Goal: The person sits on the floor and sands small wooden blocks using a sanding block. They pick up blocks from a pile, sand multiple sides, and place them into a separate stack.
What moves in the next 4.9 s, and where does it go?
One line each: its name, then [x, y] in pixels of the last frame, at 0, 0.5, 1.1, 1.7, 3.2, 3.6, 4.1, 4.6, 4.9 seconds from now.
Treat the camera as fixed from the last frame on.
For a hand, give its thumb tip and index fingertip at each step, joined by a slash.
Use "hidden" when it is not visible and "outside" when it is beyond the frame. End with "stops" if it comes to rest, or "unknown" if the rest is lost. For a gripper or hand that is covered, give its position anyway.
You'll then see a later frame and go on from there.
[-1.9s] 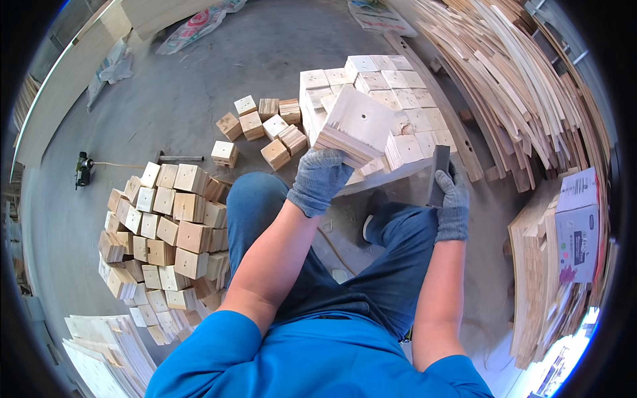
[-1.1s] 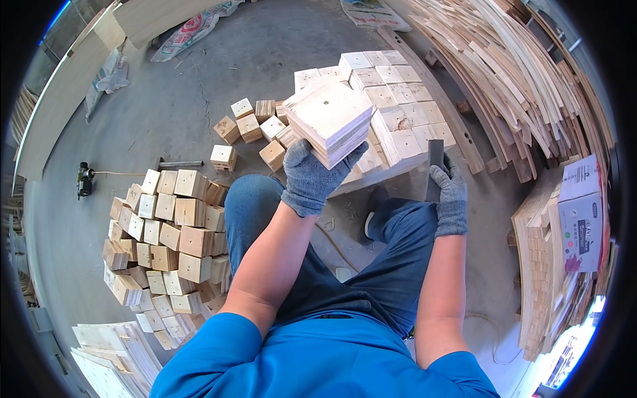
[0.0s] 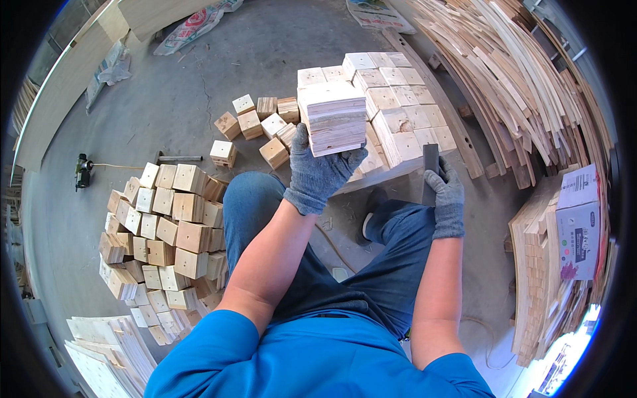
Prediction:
pale layered wooden block: [332, 118] [323, 118] [337, 125] [346, 124] [349, 131] [366, 141] stops
black sanding block: [430, 173] [427, 172] [425, 173] [425, 175] [406, 157] [397, 152] stops
left hand: [296, 123]/[341, 111] [295, 121]/[334, 111] [299, 132]/[336, 117] [305, 130]/[340, 114] [346, 139]/[353, 133] [367, 152]/[371, 142] [369, 153]/[371, 144] stops
right hand: [426, 173]/[437, 157] [423, 173]/[434, 156] [419, 175]/[433, 156] [418, 177]/[433, 158] [400, 157]/[415, 142] [394, 148]/[404, 133] stops

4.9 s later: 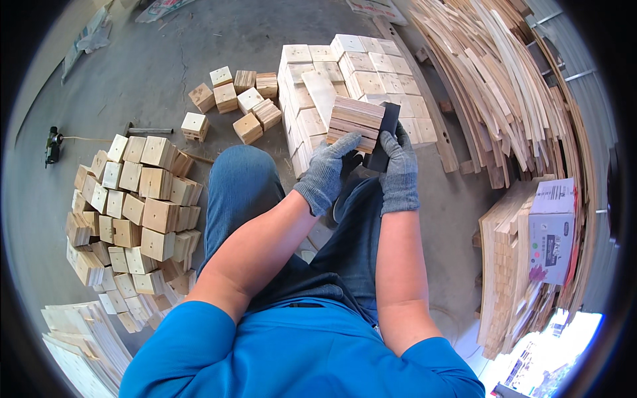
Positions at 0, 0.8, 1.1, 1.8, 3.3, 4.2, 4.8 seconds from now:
black sanding block: [384, 135] [397, 136] [387, 135] [387, 136] stops
left hand: [355, 135]/[353, 130] [352, 132]/[352, 126] [357, 139]/[355, 133] [360, 139]/[353, 133] [358, 152]/[345, 114] [356, 140]/[347, 119] [350, 135]/[346, 125]
right hand: [382, 131]/[386, 120] [401, 130]/[403, 124] [388, 131]/[388, 119] [391, 131]/[388, 123] [395, 136]/[395, 125] [389, 135]/[391, 125] [389, 135]/[392, 125]

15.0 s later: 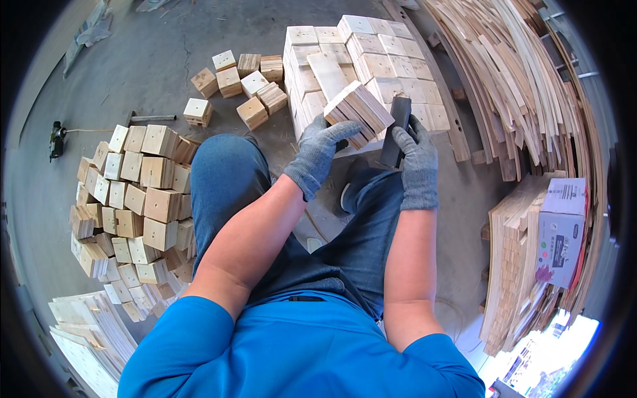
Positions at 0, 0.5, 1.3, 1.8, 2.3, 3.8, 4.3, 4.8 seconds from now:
pale layered wooden block: [358, 113] [351, 113] [151, 72] [123, 256] [119, 226] hidden hidden hidden
black sanding block: [395, 130] [394, 133] [398, 127] [380, 120] [371, 122] [381, 145] [393, 159] [384, 154]
left hand: [355, 125]/[350, 114] [344, 119]/[346, 106] [127, 98]/[151, 65] [122, 266]/[119, 263] [120, 234]/[103, 233] [151, 143]/[143, 128] [211, 97]/[200, 75] [240, 123]/[227, 97]
right hand: [394, 130]/[407, 116] [393, 133]/[406, 117] [401, 127]/[405, 112] [386, 117]/[387, 103] [371, 121]/[378, 103] [373, 150]/[392, 127] [386, 166]/[405, 139] [377, 181]/[396, 145]

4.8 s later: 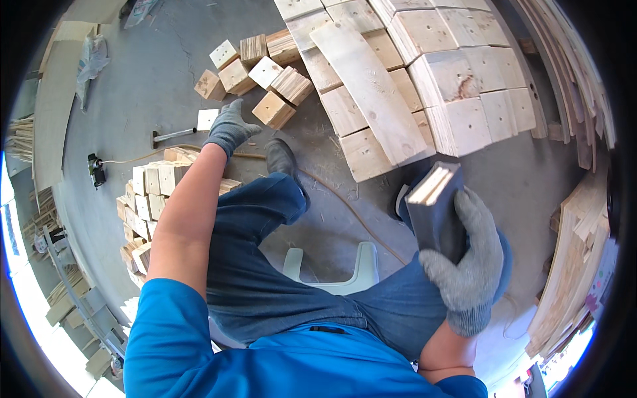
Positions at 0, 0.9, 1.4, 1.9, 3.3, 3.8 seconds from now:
black sanding block: [438, 211] [430, 215] [427, 226] [429, 223] [467, 213] [457, 218]
tan layered wooden block: [273, 110] [268, 119] [246, 105] [356, 106] [410, 193] [380, 179]
left hand: [259, 129]/[237, 99] [265, 132]/[253, 114] [242, 125]/[220, 90] [348, 130]/[321, 88] [355, 191]/[416, 167] [324, 176]/[381, 150]
right hand: [421, 256]/[459, 197] [413, 260]/[448, 202] [417, 260]/[443, 209] [416, 254]/[440, 208] [459, 227]/[491, 181] [448, 237]/[476, 187]

